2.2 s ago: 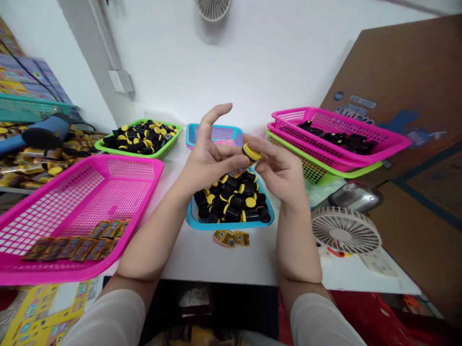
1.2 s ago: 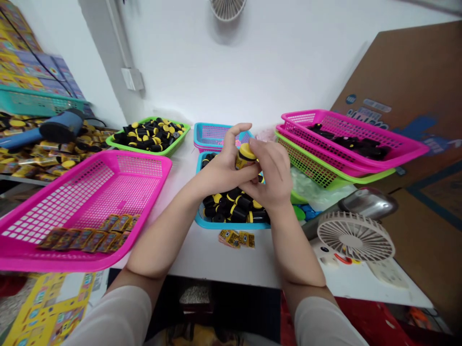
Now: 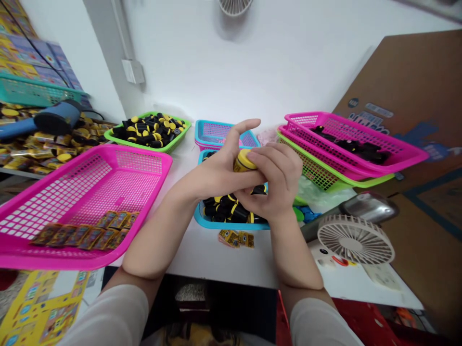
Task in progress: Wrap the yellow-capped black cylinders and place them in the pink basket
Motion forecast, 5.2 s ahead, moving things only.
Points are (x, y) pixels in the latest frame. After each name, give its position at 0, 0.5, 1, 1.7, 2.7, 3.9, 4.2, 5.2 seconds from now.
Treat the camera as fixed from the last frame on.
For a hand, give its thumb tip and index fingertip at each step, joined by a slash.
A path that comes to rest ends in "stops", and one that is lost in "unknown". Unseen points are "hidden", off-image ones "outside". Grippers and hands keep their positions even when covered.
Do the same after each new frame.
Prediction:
yellow-capped black cylinder: (245, 161) (250, 185) (237, 185) (104, 213) hidden hidden hidden hidden
yellow printed wrapper sleeve: (240, 166) (243, 187) hidden hidden hidden hidden hidden hidden
yellow-capped black cylinder: hidden hidden hidden hidden hidden (262, 164) (318, 147) (283, 143)
yellow printed wrapper sleeve: hidden hidden hidden hidden hidden (247, 194) (258, 135) (263, 152)
left hand: (261, 180)/(263, 125) (274, 217)/(285, 139) (266, 218)/(288, 156) (116, 209)/(113, 208) (219, 249)/(231, 246) (239, 197)/(242, 199) (260, 134)/(249, 134) (260, 152)/(264, 142)

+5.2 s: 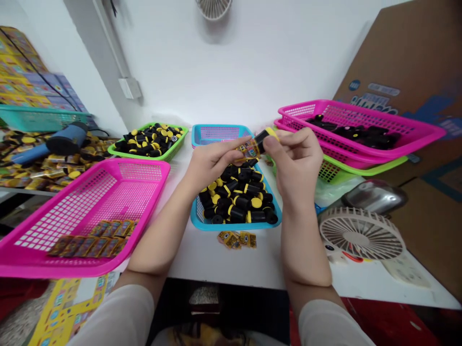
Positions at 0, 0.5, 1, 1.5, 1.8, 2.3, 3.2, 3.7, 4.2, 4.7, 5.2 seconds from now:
yellow-capped black cylinder: (263, 140) (250, 150) (249, 148) (247, 146) (240, 152) (230, 164) (230, 173) hidden hidden hidden hidden
yellow printed wrapper sleeve: (248, 151) (231, 156) (235, 159) (240, 162) (238, 166) (228, 170) (224, 181) hidden hidden hidden hidden
left hand: (242, 152)/(250, 141) (244, 162)/(239, 139) unknown
right hand: (266, 139)/(282, 149) (247, 163)/(265, 151) unknown

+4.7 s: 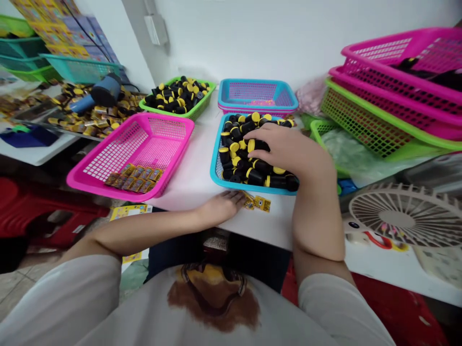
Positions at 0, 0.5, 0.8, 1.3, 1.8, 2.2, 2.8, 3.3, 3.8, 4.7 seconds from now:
yellow-capped black cylinder: (258, 146) (263, 149) (267, 143) (301, 98) (314, 78) (304, 83) (285, 88) (288, 89) (287, 92) (329, 72)
yellow printed wrapper sleeve: hidden (244, 199) (248, 177) (248, 57) (244, 91) (262, 114) (261, 116) (256, 107) (260, 114) (271, 93)
left hand: (234, 202)/(244, 199) (234, 203)/(236, 205) (236, 179)/(254, 169) (243, 54)/(241, 53) (253, 71)/(246, 106) (249, 113)/(261, 123) (254, 116)/(265, 120) (280, 105)/(271, 124) (277, 106)/(279, 113) (285, 66)/(258, 93)
right hand: (250, 152)/(242, 138) (252, 154)/(243, 143) (255, 148)/(247, 136) (285, 109)/(291, 81) (298, 90)/(357, 41) (333, 58)/(317, 91) (286, 87)/(297, 89) (280, 104)/(305, 90) (282, 98)/(307, 102) (357, 54)/(358, 92)

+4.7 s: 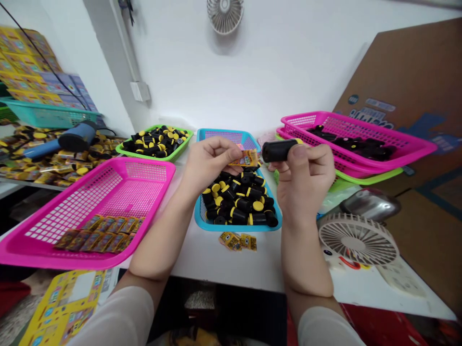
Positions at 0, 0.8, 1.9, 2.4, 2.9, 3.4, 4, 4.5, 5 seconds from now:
yellow-capped black cylinder: (281, 151) (274, 154) (253, 159) (235, 144) (232, 164) (228, 179) (208, 184) hidden hidden
yellow printed wrapper sleeve: (245, 159) (251, 161) (243, 161) (231, 146) (228, 168) (222, 180) (201, 192) hidden hidden
left hand: (253, 147)/(235, 155) (258, 154)/(234, 156) (251, 168)/(246, 126) (243, 149)/(204, 100) (242, 178)/(244, 142) unknown
right hand: (295, 149)/(301, 162) (286, 147)/(290, 164) (250, 162)/(261, 154) (234, 171)/(242, 144) (227, 179)/(228, 161) (227, 195)/(219, 188) (212, 198)/(199, 199) (213, 196)/(207, 194) (226, 207)/(219, 197)

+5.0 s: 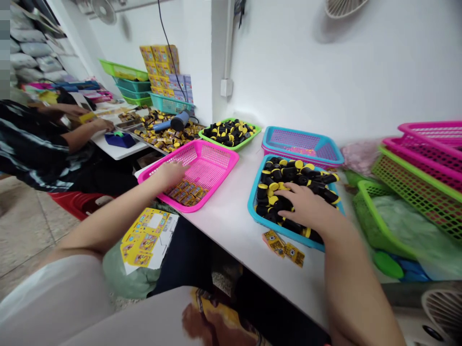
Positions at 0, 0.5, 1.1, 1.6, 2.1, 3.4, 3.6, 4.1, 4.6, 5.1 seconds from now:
yellow-capped black cylinder: hidden hidden hidden hidden (398, 163) (343, 159) (337, 162) (339, 168) (332, 156) (322, 164)
yellow printed wrapper sleeve: hidden hidden (270, 239) (272, 240) (321, 137) (312, 162) (311, 161) (318, 168) (324, 162) (315, 169)
left hand: (192, 177)/(194, 172) (262, 249)/(272, 247) (267, 246)/(270, 247) (275, 241)/(280, 239) (327, 125)/(317, 148) (332, 173)/(353, 114) (330, 172)/(364, 108) (322, 173)/(345, 161) unknown
right hand: (280, 207)/(274, 195) (279, 207)/(271, 199) (294, 200)/(276, 190) (307, 191)/(288, 184) (379, 155)/(386, 142) (341, 165)/(347, 150) (334, 167)/(344, 151) (328, 168)/(338, 156) (304, 184)/(341, 143) (312, 179)/(331, 150)

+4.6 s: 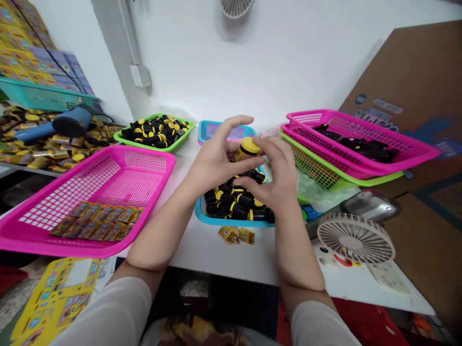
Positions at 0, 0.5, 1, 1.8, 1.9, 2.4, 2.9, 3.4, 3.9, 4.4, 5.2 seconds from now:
yellow-capped black cylinder: (248, 150) (243, 158) (237, 162) (237, 169) (237, 165) (143, 191) hidden hidden hidden hidden hidden
yellow printed wrapper sleeve: (243, 157) (239, 164) (232, 167) (232, 172) (231, 171) (141, 192) hidden hidden hidden hidden hidden
yellow-capped black cylinder: hidden hidden hidden hidden hidden hidden hidden hidden (228, 186) (234, 183) (270, 151)
yellow printed wrapper sleeve: hidden hidden hidden hidden hidden hidden hidden hidden (231, 233) (244, 251) (244, 158)
right hand: (234, 181)/(251, 138) (239, 174)/(244, 146) (233, 179)/(238, 158) (235, 184)/(227, 171) (236, 180)/(227, 169) (254, 179)/(261, 175) (225, 194)/(222, 190) (221, 205)/(219, 197) (230, 195)/(217, 183) (237, 190)/(224, 171) (282, 145)/(277, 139)

